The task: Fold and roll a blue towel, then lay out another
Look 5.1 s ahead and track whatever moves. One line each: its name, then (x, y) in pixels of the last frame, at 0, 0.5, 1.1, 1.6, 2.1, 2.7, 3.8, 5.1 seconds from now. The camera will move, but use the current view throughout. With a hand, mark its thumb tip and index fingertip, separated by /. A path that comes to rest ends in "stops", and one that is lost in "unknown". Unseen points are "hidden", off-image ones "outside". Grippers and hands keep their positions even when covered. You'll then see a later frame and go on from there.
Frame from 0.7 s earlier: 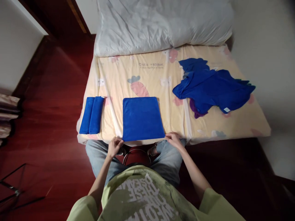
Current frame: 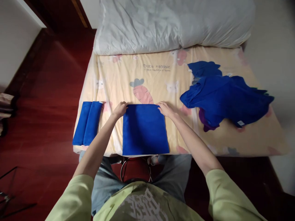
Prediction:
blue towel: (145, 129) (145, 130) (145, 128) (145, 127) (144, 119) (144, 119) (143, 121) (143, 122)
left hand: (127, 107)/(130, 105) (125, 106)/(128, 107) (125, 104)/(126, 104) (126, 105)/(125, 106) (124, 97)/(125, 95) (144, 118)/(143, 109) (123, 144)/(128, 140) (122, 143)/(127, 139)
right hand: (158, 108)/(154, 106) (159, 108)/(156, 109) (158, 105)/(156, 104) (157, 106)/(159, 107) (159, 97)/(159, 95) (146, 113)/(147, 104) (164, 142)/(157, 140) (165, 142)/(159, 137)

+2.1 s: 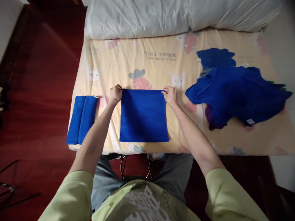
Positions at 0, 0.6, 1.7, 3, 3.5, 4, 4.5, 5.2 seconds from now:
left hand: (122, 91)/(123, 89) (144, 115)/(143, 105) (122, 143)/(127, 139) (120, 142)/(125, 139) (117, 140)/(122, 136) (118, 132)/(120, 130) (118, 127)/(120, 126) (119, 128)/(120, 128)
right hand: (161, 91)/(162, 89) (147, 110)/(148, 100) (166, 141)/(158, 139) (166, 141)/(160, 137) (167, 139)/(161, 136) (167, 131)/(166, 129) (167, 127)/(166, 125) (167, 127)/(165, 125)

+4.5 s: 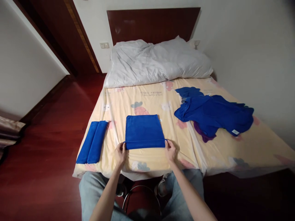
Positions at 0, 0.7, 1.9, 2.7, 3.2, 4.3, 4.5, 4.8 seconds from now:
blue towel: (144, 132) (144, 132) (144, 131) (144, 143) (145, 139) stops
left hand: (125, 143)/(126, 143) (125, 144)/(126, 145) (127, 147)/(132, 142) (121, 159)/(126, 154) (123, 149)/(124, 150) (124, 145)/(124, 147) (124, 144)/(124, 147) (124, 146)/(126, 145)
right hand: (166, 141)/(165, 141) (166, 140)/(165, 141) (165, 145)/(158, 140) (168, 158)/(162, 154) (165, 149)/(164, 150) (164, 144)/(165, 147) (164, 143)/(164, 147) (165, 144)/(166, 141)

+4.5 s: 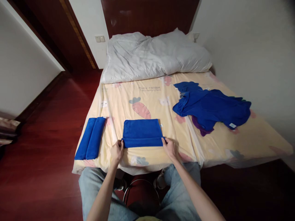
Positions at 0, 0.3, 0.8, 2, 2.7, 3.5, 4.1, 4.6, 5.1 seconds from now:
left hand: (122, 140)/(123, 143) (123, 142)/(124, 140) (126, 148)/(129, 140) (123, 138)/(124, 138) (124, 140)/(123, 141) (123, 140)/(122, 141) (124, 143)/(124, 141) (128, 145)/(131, 136) (124, 146)/(127, 139)
right hand: (162, 138)/(163, 141) (163, 139)/(164, 136) (163, 147)/(159, 139) (163, 136)/(162, 137) (162, 135)/(162, 136) (163, 135)/(163, 134) (162, 135)/(165, 133) (161, 142)/(157, 135) (162, 141)/(158, 136)

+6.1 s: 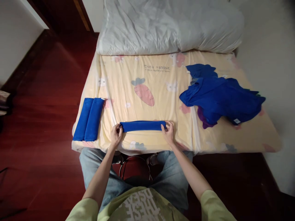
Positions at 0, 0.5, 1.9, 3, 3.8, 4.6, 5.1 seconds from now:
blue towel: (143, 126) (142, 124) (86, 124) (86, 119) stops
left hand: (121, 127)/(120, 125) (122, 124)/(123, 122) (81, 147)/(83, 140) (154, 139)/(154, 139) (154, 138)/(153, 138) (154, 139)/(154, 138) (155, 140)/(154, 138)
right hand: (162, 125)/(165, 122) (160, 121)/(162, 118) (92, 102)/(91, 104) (188, 166)/(187, 172) (215, 100)/(219, 100) unknown

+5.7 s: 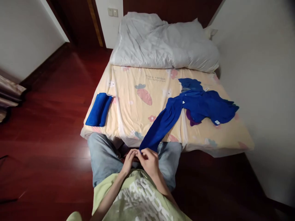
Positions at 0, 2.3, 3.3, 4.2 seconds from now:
blue towel: (164, 122) (94, 173) (142, 152) (159, 105)
left hand: (135, 151)/(138, 151) outside (47, 143)/(53, 139) (101, 106)/(103, 106)
right hand: (139, 152)/(140, 157) (167, 170)/(166, 171) (209, 153)/(211, 151) unknown

